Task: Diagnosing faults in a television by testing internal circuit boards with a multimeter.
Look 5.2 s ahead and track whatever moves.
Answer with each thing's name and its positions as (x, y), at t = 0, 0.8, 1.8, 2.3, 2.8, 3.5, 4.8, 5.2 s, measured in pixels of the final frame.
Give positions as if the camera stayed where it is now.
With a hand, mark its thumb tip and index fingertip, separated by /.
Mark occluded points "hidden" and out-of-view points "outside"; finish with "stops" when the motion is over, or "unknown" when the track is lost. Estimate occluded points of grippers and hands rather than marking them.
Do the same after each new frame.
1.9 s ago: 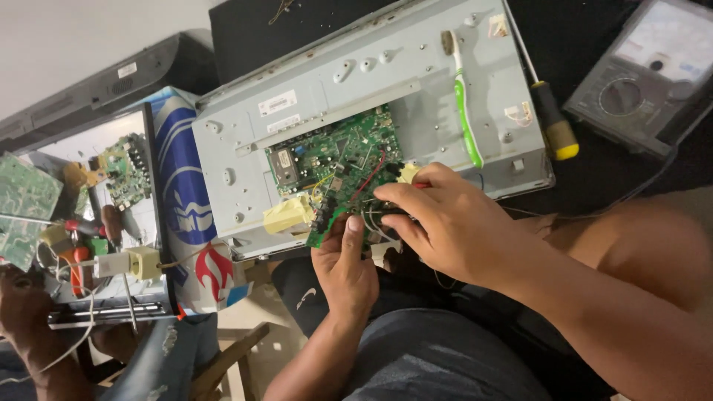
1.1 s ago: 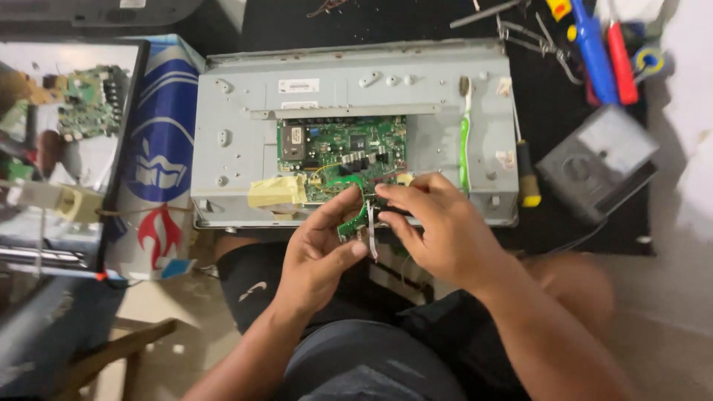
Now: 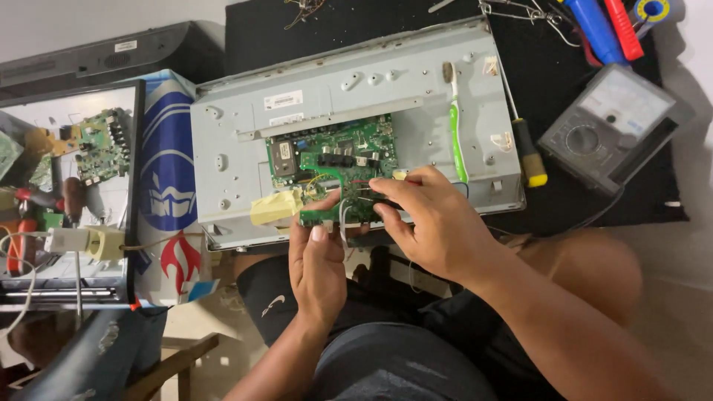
small green circuit board: (350, 189) (353, 197) (348, 196) (348, 195) (346, 194) (339, 188) (336, 197) (342, 200)
left hand: (314, 228)/(326, 201) (343, 229)/(339, 220) (344, 231)/(337, 222) (342, 231)/(336, 224) (343, 230)/(336, 223) (331, 220)/(316, 196) (331, 203)/(310, 197) (339, 216)/(309, 193)
right hand: (382, 205)/(369, 183) (381, 202)/(372, 187) (377, 204)/(371, 189) (377, 204)/(369, 191) (377, 205)/(368, 190) (382, 216)/(373, 197) (372, 216)/(363, 191) (385, 197)/(375, 174)

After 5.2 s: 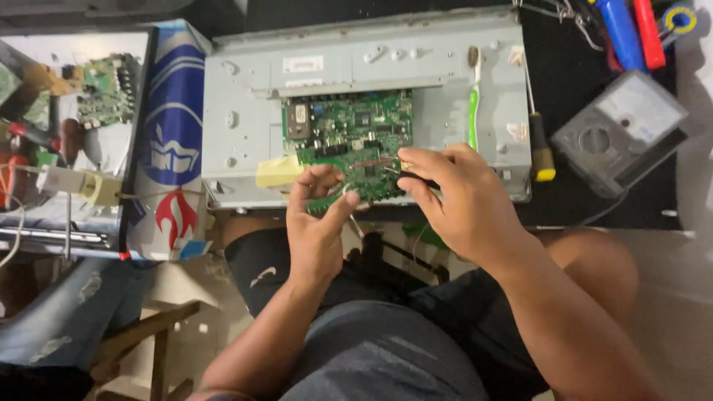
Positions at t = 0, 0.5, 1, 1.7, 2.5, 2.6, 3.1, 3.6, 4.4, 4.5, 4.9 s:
small green circuit board: (356, 176) (356, 172) (357, 175) (372, 178) (382, 178) stops
red and black multimeter probes: (414, 173) (414, 173) (439, 164) (419, 168) (397, 198) (398, 195) (409, 188) stops
left hand: (352, 192)/(323, 165) (341, 197)/(303, 156) (346, 207)/(297, 151) (359, 221)/(323, 182) (348, 198)/(349, 169) (350, 200)/(348, 170) (349, 201)/(349, 176) (349, 201)/(348, 176) (351, 202)/(350, 178) stops
right hand: (405, 177)/(399, 152) (405, 178)/(399, 152) (419, 172)/(426, 135) (405, 185)/(411, 144) (388, 201)/(379, 176) (392, 197)/(383, 175) (394, 198)/(387, 177) (392, 198)/(382, 178) stops

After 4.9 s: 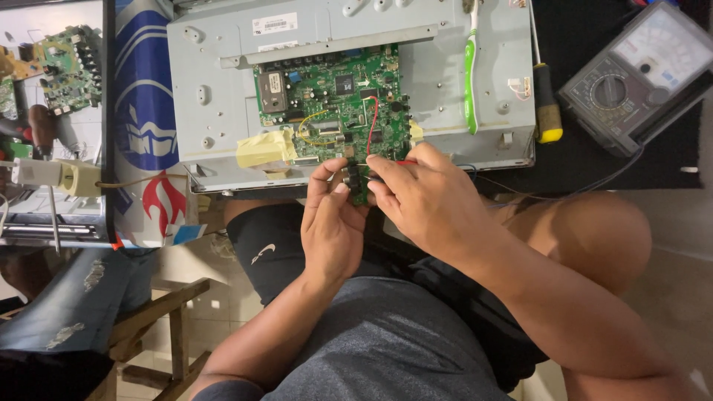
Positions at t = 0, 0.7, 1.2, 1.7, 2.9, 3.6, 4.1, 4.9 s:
small green circuit board: (374, 153) (378, 154) (380, 157) (376, 158) (368, 182) (370, 188) (379, 191) (340, 187)
red and black multimeter probes: (398, 168) (401, 171) (406, 173) (403, 174) (414, 134) (408, 147) (409, 144) (407, 154)
left hand: (343, 188)/(342, 160) (335, 175)/(343, 163) (340, 177)/(352, 164) (336, 182)/(347, 166) (318, 186)/(316, 171) (303, 180)/(304, 167) (385, 220)/(367, 167) (309, 189)/(354, 152)
right hand: (381, 176)/(369, 158) (380, 182)/(370, 161) (386, 187)/(384, 164) (378, 194)/(374, 169) (400, 148)/(402, 107) (397, 174)/(394, 127) (395, 170)/(394, 126) (402, 181)/(398, 133)

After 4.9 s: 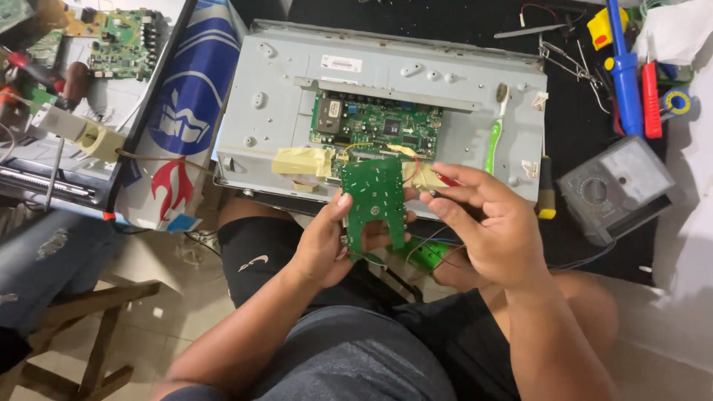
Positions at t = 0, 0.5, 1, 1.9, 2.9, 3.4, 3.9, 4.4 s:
small green circuit board: (373, 203) (372, 207) (361, 211) (372, 223) (367, 226) (368, 227) (365, 232) (367, 223)
red and black multimeter probes: (443, 187) (448, 202) (453, 216) (629, 174) (638, 189) (655, 202) (648, 203) (649, 214)
gray analog multimeter: (615, 188) (615, 188) (615, 188) (628, 172) (643, 195) (651, 208) (640, 202) (636, 210)
left hand: (349, 198)/(388, 175) (346, 207)/(379, 188) (342, 208)/(368, 193) (353, 228)/(390, 201) (352, 227)/(382, 194) (353, 228)/(382, 194) (349, 232)/(381, 202) (351, 225)/(386, 199)
right hand: (435, 209)/(439, 168) (431, 219)/(431, 184) (423, 228)/(429, 205) (612, 184)/(641, 160) (623, 197)/(656, 192) (632, 222)/(669, 190) (625, 205)/(669, 197) (630, 214)/(671, 210)

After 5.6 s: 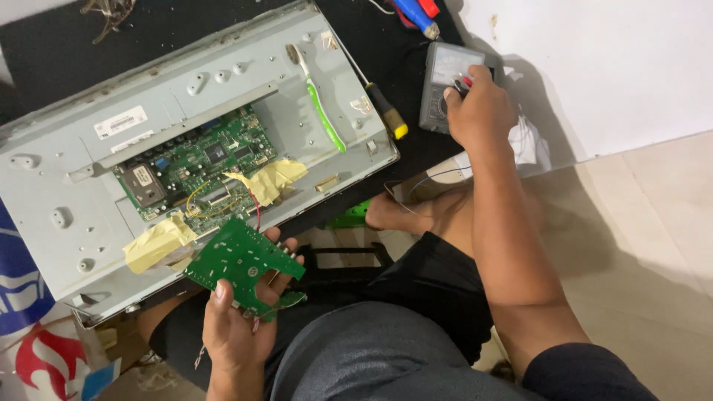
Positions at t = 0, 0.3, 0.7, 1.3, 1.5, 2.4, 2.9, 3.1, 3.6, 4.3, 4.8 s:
small green circuit board: (243, 265) (231, 272) (227, 271) (229, 270) (228, 270) (200, 292) (210, 280) (210, 283) (208, 281) (206, 282) (194, 288)
red and black multimeter probes: (463, 85) (489, 43) (322, 151) (298, 180) (299, 178) (222, 290) (225, 297) stops
gray analog multimeter: (455, 89) (428, 105) stops
left hand: (222, 282)/(247, 231) (196, 289)/(229, 233) (158, 285)/(231, 231) (259, 292)/(206, 250) (266, 287)/(206, 252) (148, 312)/(186, 247) (168, 307)/(173, 256) (167, 306)/(170, 258) (154, 308)/(170, 258) (151, 309)/(169, 258) (145, 309)/(163, 264)
right hand: (452, 94)/(474, 73) (479, 61)/(493, 31) (318, 176)/(303, 124) (271, 205)/(266, 189) (271, 201)/(261, 185) (224, 313)/(200, 286) (229, 320)/(210, 294) (230, 323)/(212, 295) stops

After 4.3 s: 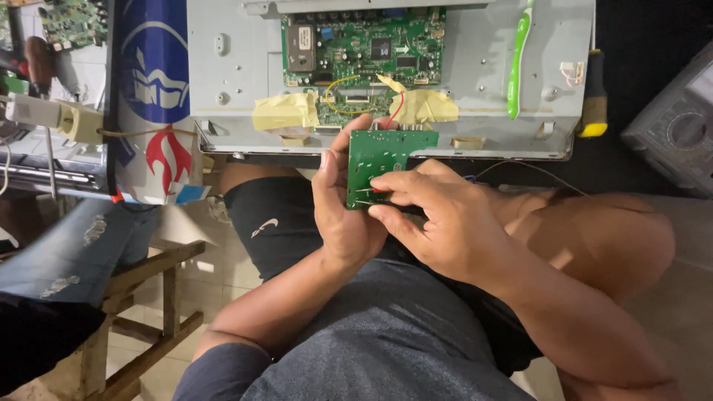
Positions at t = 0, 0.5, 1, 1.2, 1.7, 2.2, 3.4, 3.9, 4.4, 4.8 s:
small green circuit board: (381, 164) (375, 162) (409, 157) (401, 161) (395, 157) (395, 156) (394, 157) (394, 152) (405, 151) (404, 137)
red and black multimeter probes: (388, 194) (390, 194) (436, 182) (431, 182) (430, 180) (429, 182) (431, 172) (404, 182) (423, 190) (421, 177)
left hand: (327, 155)/(365, 119) (326, 152)/(365, 122) (361, 140)/(404, 107) (354, 142)/(397, 109) (343, 141)/(389, 109) (345, 141)/(389, 109) (346, 140)/(390, 108) (329, 144)/(378, 110) (355, 140)/(397, 115) (338, 133)/(395, 100)
right hand: (381, 217)/(378, 184) (381, 212)/(378, 184) (420, 200)/(425, 175) (417, 203)/(421, 173) (416, 201)/(418, 171) (416, 201)/(416, 173) (414, 200)/(419, 171) (389, 195)/(391, 167) (412, 200)/(421, 171) (403, 197)/(409, 164)

